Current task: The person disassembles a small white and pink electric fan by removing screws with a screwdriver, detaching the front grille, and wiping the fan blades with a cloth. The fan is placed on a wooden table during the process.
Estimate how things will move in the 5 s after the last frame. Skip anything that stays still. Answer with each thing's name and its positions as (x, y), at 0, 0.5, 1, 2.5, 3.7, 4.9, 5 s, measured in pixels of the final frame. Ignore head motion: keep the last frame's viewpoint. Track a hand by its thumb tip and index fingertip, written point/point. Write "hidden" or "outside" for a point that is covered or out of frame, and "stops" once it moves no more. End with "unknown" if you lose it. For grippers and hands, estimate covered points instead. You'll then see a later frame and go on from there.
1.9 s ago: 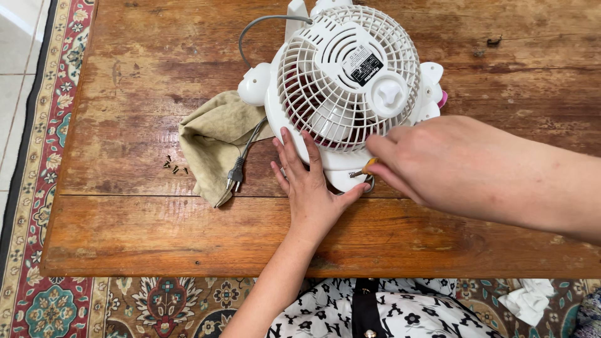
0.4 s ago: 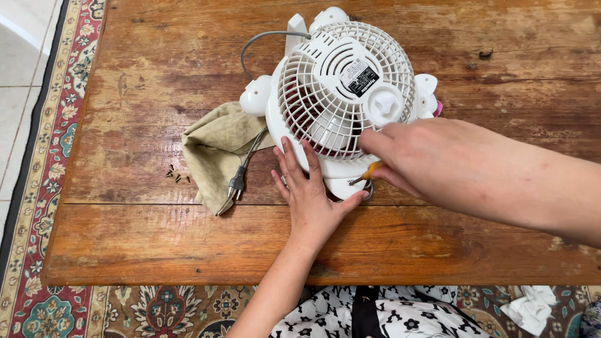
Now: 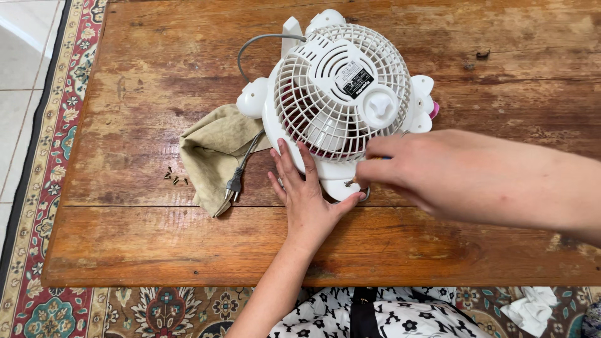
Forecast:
white fan body with blades: (336, 101) (336, 101) (336, 102) (338, 106) (323, 112) (381, 40) (387, 46)
yellow screwdriver: (368, 169) (536, 80) (502, 68) (501, 155) (494, 194) stops
left hand: (365, 197)/(297, 142) (360, 198)/(294, 142) (360, 200)/(294, 143) (362, 202)/(290, 145) (256, 130)/(265, 126) (273, 42)/(291, 30) (282, 46)/(301, 35)
right hand: (400, 193)/(366, 178) (548, 80)/(574, 52) (495, 69)/(522, 47) (508, 124)/(510, 120) (436, 109)/(446, 78) (430, 71)/(434, 31) (432, 75)/(440, 32)

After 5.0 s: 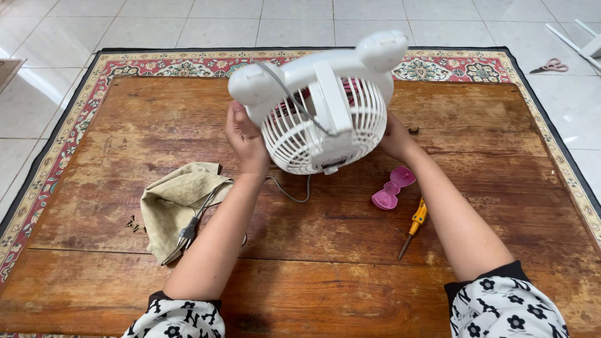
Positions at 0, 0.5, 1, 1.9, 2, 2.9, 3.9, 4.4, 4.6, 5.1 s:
white fan body with blades: (321, 113) (333, 201) (327, 217) (316, 196) (317, 189) (239, 102) (248, 117) (256, 115) (257, 113) (253, 111)
pink and white front grille: hidden (330, 148) (326, 160) (312, 138) (310, 125) (238, 57) hidden hidden hidden hidden
left hand: (235, 105)/(255, 101) (253, 178)/(266, 146) (242, 193)/(237, 134) (226, 164)/(225, 114) (220, 149)/(208, 103) (127, 109)/(166, 86) (188, 118)/(205, 129) (200, 110)/(212, 124) (200, 112)/(213, 129) (219, 114)/(202, 97)
right hand: (363, 136)/(367, 107) (362, 147)/(369, 129) (368, 136)/(374, 109) (361, 118)/(361, 90) (355, 107)/(359, 72) (317, 118)/(308, 104) (322, 106)/(324, 116) (341, 139)/(342, 136) (351, 135)/(354, 131) (361, 148)/(358, 144)

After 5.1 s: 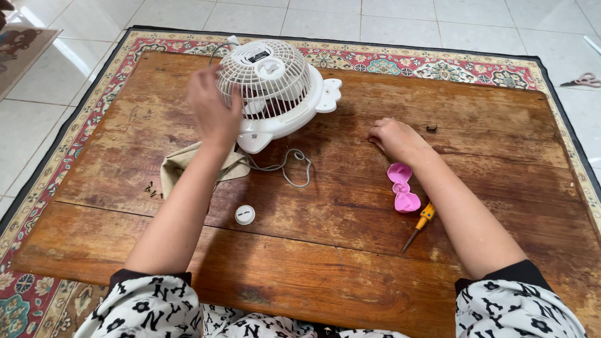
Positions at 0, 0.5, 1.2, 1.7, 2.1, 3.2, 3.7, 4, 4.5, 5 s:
white fan body with blades: (269, 89) (269, 89) (269, 89) (269, 89) (269, 89) (284, 102) stops
beige cloth: (193, 167) (193, 167) (193, 167) (193, 167) (189, 189) (202, 176) stops
left hand: (233, 91)/(218, 73) (281, 160)/(281, 164) (226, 176)/(221, 173) (148, 201)/(143, 200) (145, 192)/(140, 190) (285, 159)/(221, 125) (280, 158)/(227, 131) (291, 162)/(280, 138) (293, 155)/(286, 140) (293, 156)/(286, 141)
right hand: (372, 141)/(370, 138) (378, 153)/(378, 148) (310, 164)/(305, 164) (163, 180)/(163, 180) (169, 163)/(163, 155) (342, 114)/(357, 104) (305, 154)/(303, 143) (301, 151)/(300, 143) (299, 149)/(299, 144) (298, 146)/(298, 143)

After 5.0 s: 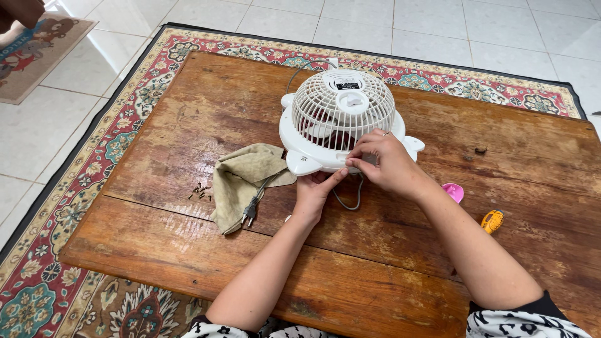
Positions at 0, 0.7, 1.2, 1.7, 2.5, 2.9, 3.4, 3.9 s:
white fan body with blades: (343, 118) (361, 131) (358, 127) (369, 135) (372, 132) (373, 130) (393, 121) (394, 89)
pink and white front grille: hidden hidden hidden hidden hidden hidden (360, 159) (367, 144)
left hand: (345, 173)/(336, 156) (332, 200)/(337, 200) (294, 131)/(283, 120) (321, 169)/(303, 136) (313, 162)/(301, 129) (310, 160)/(297, 126) (312, 161)/(300, 132) (319, 162)/(304, 138)
right hand: (353, 163)/(353, 160) (410, 176)/(406, 170) (369, 166)/(373, 158) (327, 172)/(316, 136) (325, 161)/(308, 134) (328, 156)/(305, 129) (354, 132)/(324, 96) (363, 94)/(341, 71)

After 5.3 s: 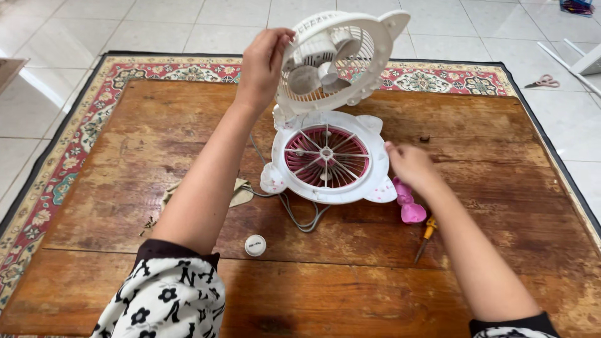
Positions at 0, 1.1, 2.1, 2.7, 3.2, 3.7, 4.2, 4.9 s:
white fan body with blades: (333, 61) (274, 101) (308, 145) (317, 143) (318, 138) stops
pink and white front grille: (328, 157) (457, 153) (483, 164) (487, 154) stops
white wiping cloth: hidden hidden hidden outside outside outside (442, 245) (405, 155)
left hand: (286, 37)/(289, 34) (202, 104)/(212, 103) (248, 186)/(253, 178) (321, 192)/(282, 182) outside outside/(574, 298) (414, 243)/(411, 230) (238, 114)/(241, 121)
right hand: (387, 144)/(394, 152) (522, 162)/(511, 169) (541, 193)/(524, 209) outside outside outside (440, 261)/(445, 226) (435, 162)/(414, 149)

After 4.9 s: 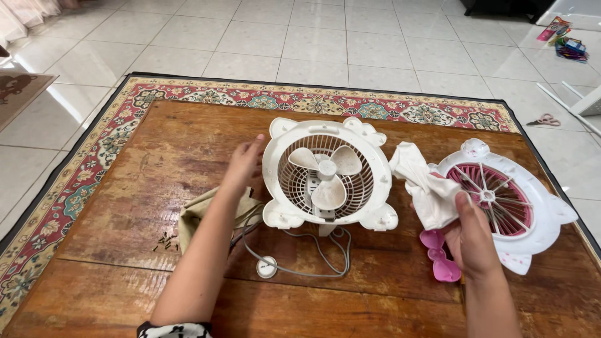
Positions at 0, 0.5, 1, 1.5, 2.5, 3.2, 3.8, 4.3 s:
white fan body with blades: (327, 175) (331, 169) (332, 164) (332, 162) (329, 160) (338, 161) stops
white wiping cloth: (424, 186) (328, 145) (365, 136) (357, 140) (338, 150) (421, 141) (436, 171) (437, 187)
left hand: (260, 137)/(261, 143) (275, 137)/(280, 142) (273, 139)/(280, 143) (274, 139)/(281, 145) (271, 139)/(280, 145) (249, 133)/(247, 133) (293, 155)/(282, 148) (315, 197)/(312, 192)
right hand: (453, 195)/(432, 180) (351, 163)/(335, 146) (361, 136)/(355, 127) (359, 139)/(363, 134) (346, 145)/(342, 138) (429, 146)/(430, 138) (444, 179)/(442, 169) (442, 193)/(441, 182)

